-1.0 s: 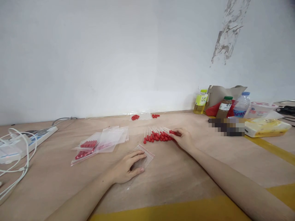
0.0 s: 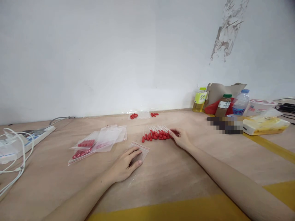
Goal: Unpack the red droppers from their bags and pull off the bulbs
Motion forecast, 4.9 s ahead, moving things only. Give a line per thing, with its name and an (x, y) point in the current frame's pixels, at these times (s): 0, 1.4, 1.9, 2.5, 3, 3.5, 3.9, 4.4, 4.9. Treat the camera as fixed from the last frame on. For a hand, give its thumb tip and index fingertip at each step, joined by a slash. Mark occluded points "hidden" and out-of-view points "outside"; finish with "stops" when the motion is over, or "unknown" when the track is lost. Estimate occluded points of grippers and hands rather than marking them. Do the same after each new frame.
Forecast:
clear zip bag: (137, 158) (107, 133) stops
clear zip bag: (88, 142) (88, 142) (91, 138) (95, 133) (144, 171) (151, 179) (143, 180) (143, 185) (140, 182)
left hand: (140, 162)/(143, 151) (111, 129)/(105, 127) unknown
right hand: (170, 132)/(168, 131) (172, 129)/(172, 135) (173, 128)/(173, 128) (175, 128)/(175, 127) (175, 128)/(176, 128) (176, 128)/(175, 127) (167, 135)/(170, 138) (156, 169)/(162, 173) (153, 170)/(160, 169)

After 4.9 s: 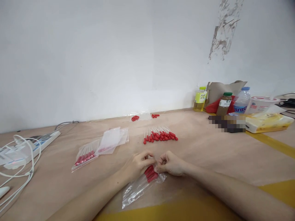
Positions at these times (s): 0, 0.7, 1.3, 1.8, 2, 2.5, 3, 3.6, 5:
clear zip bag: (143, 182) (144, 183) (144, 181) (146, 173) (151, 171) (154, 161) (153, 161) (153, 162) (150, 161)
bunch of red droppers: hidden hidden hidden hidden hidden hidden (157, 157) (159, 158) (150, 127)
left hand: (152, 162)/(157, 163) (152, 162)/(155, 167) (153, 163)/(154, 163) (150, 159)/(154, 159) (149, 164)/(156, 153) (149, 170)/(152, 154) (150, 168)/(154, 155) (150, 168)/(155, 158) (139, 128)/(143, 128)
right hand: (156, 171)/(163, 170) (157, 167)/(162, 171) (156, 162)/(162, 167) (162, 159)/(161, 159) (165, 159)/(161, 156) (163, 168)/(161, 160) (164, 170)/(161, 160) (166, 168)/(163, 160) (150, 128)/(148, 127)

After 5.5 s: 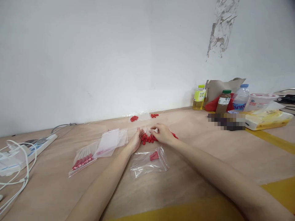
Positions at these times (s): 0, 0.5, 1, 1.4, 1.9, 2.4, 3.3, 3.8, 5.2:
clear zip bag: (149, 163) (149, 163) (150, 162) (150, 162) (150, 164) (153, 163) (155, 167) (150, 168) (150, 168)
bunch of red droppers: (151, 158) (151, 158) (151, 158) (151, 158) (151, 158) (155, 163) (174, 143) (148, 128) (147, 136)
right hand: (151, 132)/(151, 131) (168, 145)/(168, 146) (160, 159)/(159, 155) (159, 161)/(158, 156) (159, 162)/(162, 159) (160, 169)/(161, 159) (180, 134)/(178, 134) (147, 130)/(145, 128) (169, 155)/(165, 151)

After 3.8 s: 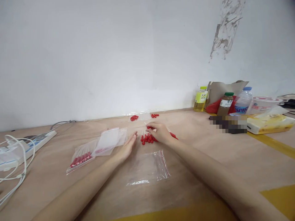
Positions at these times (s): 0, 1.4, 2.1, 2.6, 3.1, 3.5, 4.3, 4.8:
clear zip bag: (149, 168) (149, 168) (148, 181) (110, 141) (108, 144) stops
clear zip bag: (83, 157) (83, 157) (83, 157) (83, 157) (77, 152) (140, 161) (156, 166) (156, 167)
bunch of red droppers: (148, 128) (146, 136) hidden hidden hidden hidden hidden hidden
left hand: (135, 135)/(137, 132) (141, 136)/(139, 130) (149, 165)/(144, 164) (102, 136)/(97, 134) (80, 141)/(71, 139) (138, 151)/(126, 136) (145, 161)/(141, 163) (142, 161)/(140, 152)
right hand: (147, 130)/(145, 127) (169, 156)/(165, 151) (171, 184)/(161, 173) (169, 165)/(165, 164) (169, 166)/(166, 164) (163, 161)/(160, 147) (166, 163)/(165, 152) (167, 168)/(165, 154)

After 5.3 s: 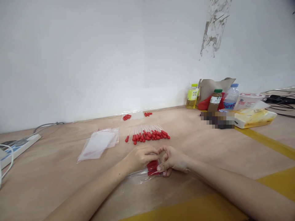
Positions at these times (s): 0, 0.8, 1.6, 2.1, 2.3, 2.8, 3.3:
clear zip bag: (145, 170) (141, 168) (139, 173) (144, 166) (143, 168) (143, 167) (144, 170)
left hand: (157, 159)/(160, 161) (151, 153)/(154, 156) (154, 159)/(153, 163) (140, 171)/(144, 153) (135, 175)/(138, 155) (137, 172)/(139, 158) (138, 172)/(140, 159)
right hand: (157, 171)/(156, 155) (160, 159)/(158, 163) (160, 166)/(158, 167) (155, 164)/(151, 157) (156, 173)/(152, 163) (155, 166)/(150, 159) (153, 173)/(153, 168)

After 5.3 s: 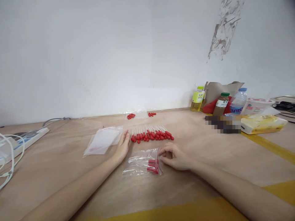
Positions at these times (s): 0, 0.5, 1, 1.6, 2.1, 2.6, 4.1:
clear zip bag: (143, 163) (145, 162) (146, 161) (150, 161) (150, 161) (145, 161) (145, 161)
bunch of red droppers: (149, 166) (149, 164) (153, 160) (161, 154) (166, 149) (150, 125) (135, 135)
left hand: (129, 135)/(131, 128) (139, 164)/(146, 153) (140, 165)/(146, 153) (141, 173)/(147, 156) (141, 173)/(147, 157) (135, 145)/(131, 131) (132, 141)/(128, 133)
right hand: (162, 158)/(160, 157) (157, 173)/(153, 164) (158, 167)/(154, 160) (164, 149)/(165, 148) (170, 143)/(171, 141) (151, 126)/(147, 123) (166, 149)/(166, 152)

